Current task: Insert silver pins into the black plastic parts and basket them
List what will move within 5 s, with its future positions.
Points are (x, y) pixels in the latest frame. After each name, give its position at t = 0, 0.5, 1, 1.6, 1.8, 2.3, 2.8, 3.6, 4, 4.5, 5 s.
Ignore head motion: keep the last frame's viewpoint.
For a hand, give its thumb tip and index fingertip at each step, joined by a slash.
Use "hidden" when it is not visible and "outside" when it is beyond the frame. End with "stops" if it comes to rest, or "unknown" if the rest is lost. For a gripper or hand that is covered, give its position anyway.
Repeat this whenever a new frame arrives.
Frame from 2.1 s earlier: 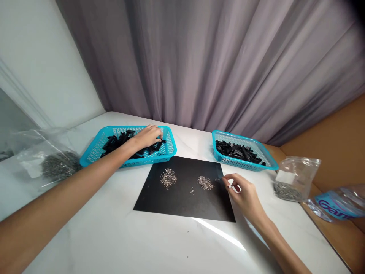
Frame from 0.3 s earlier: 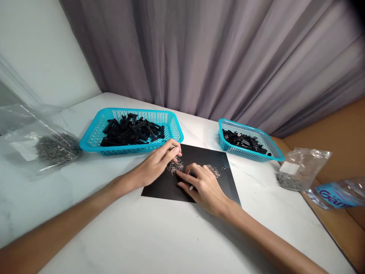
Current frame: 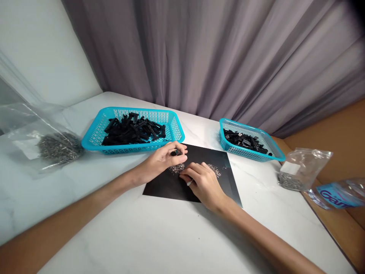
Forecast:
black plastic part: (176, 153) (183, 167) (190, 172) (191, 172) (191, 173) (192, 177) (192, 173) (194, 178) stops
small white-tipped metal tool: (189, 183) (213, 181) (218, 182) (211, 188) (210, 189) (206, 187) (209, 179) (199, 188) (200, 186) (198, 190) (217, 176)
left hand: (186, 156)/(182, 157) (191, 179)/(185, 171) (194, 185)/(198, 160) (189, 180)/(200, 158) (189, 181)/(199, 159) (192, 183)/(202, 162) (195, 185)/(199, 159) (193, 186)/(200, 165) (194, 186)/(201, 163) (194, 182)/(203, 165) (196, 190)/(202, 165)
right hand: (183, 174)/(182, 177) (203, 175)/(199, 176) (203, 176)/(202, 174) (195, 182)/(193, 185) (196, 185)/(193, 186) (194, 187)/(195, 190) (212, 182)/(200, 184) (207, 189)/(197, 192) (206, 189)/(197, 187) (206, 191)/(193, 193) (219, 179)/(215, 182)

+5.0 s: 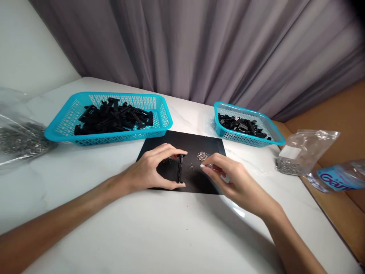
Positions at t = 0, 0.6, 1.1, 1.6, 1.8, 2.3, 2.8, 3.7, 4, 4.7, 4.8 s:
black plastic part: (180, 168) (179, 171) (179, 172) (181, 174) (180, 169) (180, 174) (182, 175) stops
small white-tipped metal tool: (204, 166) (206, 181) (205, 174) (205, 171) (208, 166) (200, 165) (195, 163) (195, 170) (192, 178) (206, 170) (203, 165)
left hand: (183, 183)/(189, 155) (181, 182)/(189, 156) (179, 178)/(188, 158) (179, 179)/(191, 159) (181, 186)/(185, 154) (183, 191)/(182, 163) (184, 192)/(182, 163) (184, 191)/(183, 164) stops
right hand: (207, 170)/(203, 173) (208, 182)/(196, 172) (207, 171)/(204, 175) (208, 170)/(198, 173) (207, 169)/(203, 174) (197, 168)/(193, 168) (186, 163)/(184, 163) (190, 164)/(187, 164) (196, 169)/(188, 169) (192, 163)/(188, 164) (190, 163)/(188, 165)

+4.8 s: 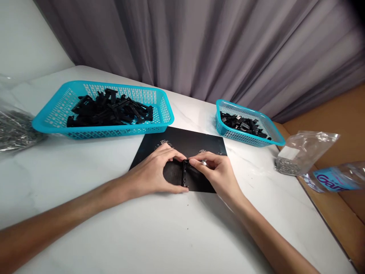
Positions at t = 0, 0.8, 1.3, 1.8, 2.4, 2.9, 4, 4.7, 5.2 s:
black plastic part: (184, 174) (184, 175) (184, 175) (184, 175) (226, 132) (256, 128) hidden hidden hidden
black plastic part: hidden hidden hidden hidden hidden hidden (136, 104) (169, 137) (185, 151)
small white-tipped metal tool: (204, 163) (215, 165) (215, 172) (212, 167) hidden hidden (202, 177) (203, 168) (203, 169)
left hand: (185, 189)/(185, 163) (183, 189)/(187, 164) (184, 189)/(187, 163) (183, 191)/(187, 164) (175, 151)/(176, 131) (132, 106)/(132, 101) (143, 103)/(137, 106) (181, 141)/(174, 139) (191, 154)/(194, 145)
right hand: (192, 160)/(189, 162) (199, 160)/(192, 162) (196, 165)/(191, 167) (199, 161)/(195, 162) (228, 133)/(227, 135) (254, 125)/(254, 123) (203, 172)/(192, 175) (202, 169)/(196, 171) (200, 173)/(201, 172)

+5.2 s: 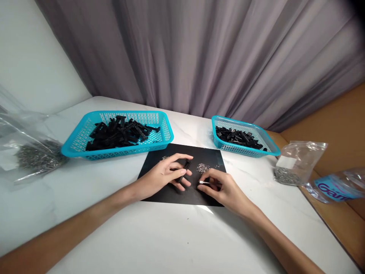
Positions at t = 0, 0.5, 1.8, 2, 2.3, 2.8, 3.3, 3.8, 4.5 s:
black plastic part: (186, 166) (184, 170) (189, 175) (189, 173) (189, 173) (189, 175) (190, 175) (190, 175) (190, 164)
small white-tipped metal tool: (204, 182) (203, 185) (226, 165) (226, 172) (219, 182) (219, 181) (219, 179) (219, 181) (213, 175)
left hand: (190, 169)/(193, 160) (190, 175)/(191, 164) (194, 193)/(193, 161) (194, 189)/(193, 162) (194, 189)/(193, 161) (193, 187)/(194, 163) (193, 189)/(194, 164) (192, 188)/(196, 164) (198, 178)/(192, 152)
right hand: (201, 186)/(202, 185) (200, 191)/(196, 186) (222, 165)/(218, 167) (221, 174)/(219, 177) (217, 183)/(212, 187) (215, 184)/(215, 186) (217, 182)/(215, 184) (213, 187)/(209, 182) (216, 177)/(201, 173)

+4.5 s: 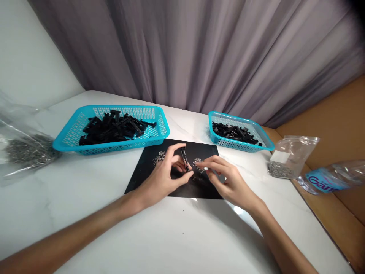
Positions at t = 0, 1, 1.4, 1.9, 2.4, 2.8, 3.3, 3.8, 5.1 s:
black plastic part: (185, 159) (191, 166) (188, 165) (186, 164) (185, 159) (185, 164) (190, 170) (190, 170) (189, 163)
small white-tipped metal tool: (207, 169) (201, 176) (197, 176) (214, 165) (215, 165) (212, 167) (209, 170) (208, 172) (202, 175)
left hand: (193, 173)/(187, 147) (200, 180)/(194, 155) (193, 178)/(191, 151) (187, 176)/(194, 154) (190, 170)/(190, 149) (188, 177)/(189, 152) (192, 184)/(192, 159) (193, 184)/(193, 158) (193, 179)/(190, 151)
right hand: (210, 171)/(196, 167) (204, 176)/(199, 177) (201, 176)/(197, 182) (215, 166)/(210, 167) (213, 166)/(210, 168) (210, 169)/(204, 168) (203, 174)/(201, 174) (201, 175)/(199, 177) (198, 176)/(197, 180)

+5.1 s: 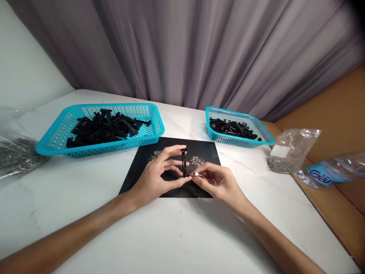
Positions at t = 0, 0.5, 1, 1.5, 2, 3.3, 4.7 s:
black plastic part: (184, 163) (181, 160) (182, 161) (189, 173) (190, 174) (189, 179) (187, 183)
small white-tipped metal tool: (198, 174) (198, 173) (204, 170) (206, 162) (201, 165) (204, 165) hidden
left hand: (189, 179)/(185, 149) (189, 175)/(182, 149) (190, 177)/(184, 150) (193, 189)/(191, 162) (193, 188)/(191, 162) (191, 193)/(191, 168) (187, 193)/(193, 171)
right hand: (194, 176)/(194, 180) (194, 175)/(191, 177) (201, 171)/(192, 169) (200, 163)/(198, 164) (196, 164)/(193, 167) (192, 167)/(193, 166) (197, 173)/(192, 174)

